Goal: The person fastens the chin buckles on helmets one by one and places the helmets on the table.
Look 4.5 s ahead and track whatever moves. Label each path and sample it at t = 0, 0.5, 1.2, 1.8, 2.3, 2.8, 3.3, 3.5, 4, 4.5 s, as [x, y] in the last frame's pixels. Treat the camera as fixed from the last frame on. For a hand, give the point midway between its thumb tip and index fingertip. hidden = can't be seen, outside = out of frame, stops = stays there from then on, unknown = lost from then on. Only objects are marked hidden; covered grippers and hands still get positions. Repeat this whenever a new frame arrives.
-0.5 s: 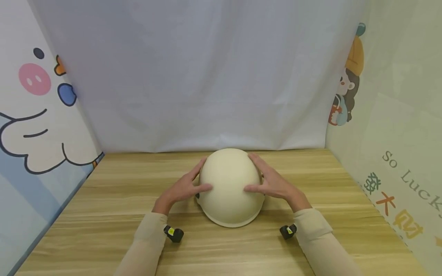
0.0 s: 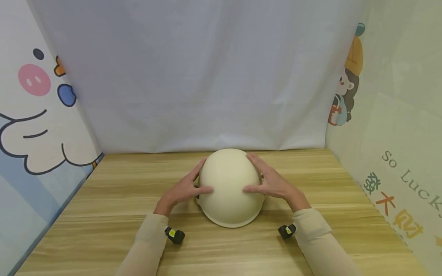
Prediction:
cream helmet with gray chin straps: [230, 187] [230, 187] [230, 186] [230, 184] [231, 183] [231, 183] [234, 179] [236, 178] stops
left hand: [207, 169] [208, 169] [207, 166] [210, 166] [211, 165] [211, 165] [210, 164] [210, 164] [210, 160] [209, 159]
right hand: [241, 169] [240, 169] [242, 167] [243, 166] [242, 165] [236, 168] [244, 163] [246, 162] [249, 160] unknown

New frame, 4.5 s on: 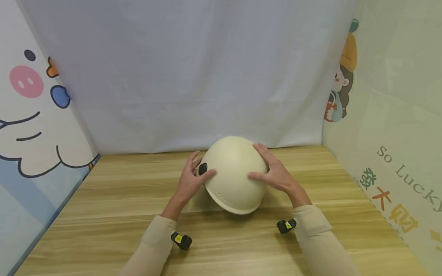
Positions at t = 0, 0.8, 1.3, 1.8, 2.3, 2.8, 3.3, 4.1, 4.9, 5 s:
cream helmet with gray chin straps: [233, 174] [232, 173] [232, 170] [231, 169] [231, 168] stops
left hand: [205, 159] [206, 158] [204, 159] [205, 157] [205, 157] [208, 158] [207, 155] [207, 159] [212, 164] [213, 165]

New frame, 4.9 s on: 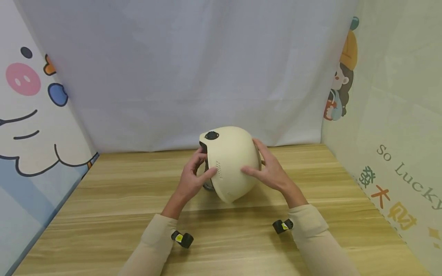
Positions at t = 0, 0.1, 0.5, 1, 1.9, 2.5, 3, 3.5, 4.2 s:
left hand: [212, 163] [213, 164] [214, 164] [214, 163] [222, 167] [227, 171] [231, 173] [216, 161] [199, 164]

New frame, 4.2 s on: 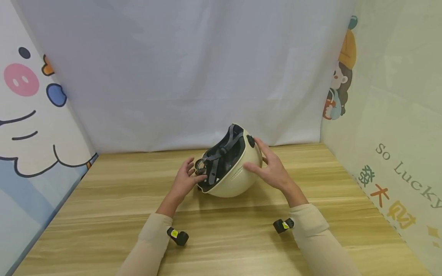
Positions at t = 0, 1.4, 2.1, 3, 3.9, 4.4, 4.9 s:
cream helmet with gray chin straps: [230, 162] [227, 163] [226, 164] [226, 164] [225, 166] stops
left hand: [198, 164] [193, 161] [195, 163] [195, 163] [194, 159] [191, 156] [192, 155]

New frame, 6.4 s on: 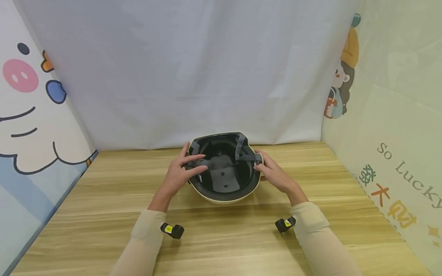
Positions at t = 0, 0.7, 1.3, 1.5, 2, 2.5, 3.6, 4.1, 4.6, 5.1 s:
left hand: [203, 160] [189, 151] [194, 152] [194, 152] [193, 152] [193, 154] [197, 153] stops
right hand: [249, 156] [249, 156] [249, 156] [249, 156] [247, 153] [246, 154] [242, 156] [225, 166] [214, 179] [211, 184]

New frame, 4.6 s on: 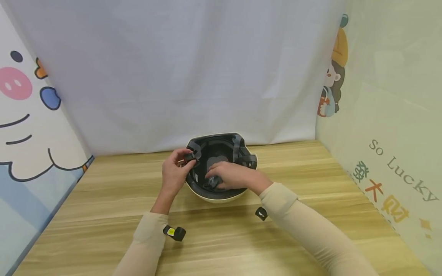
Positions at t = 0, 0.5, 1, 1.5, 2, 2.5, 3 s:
right hand: [210, 180] [206, 185] [207, 186] [205, 173] [207, 170] [208, 159] [212, 151]

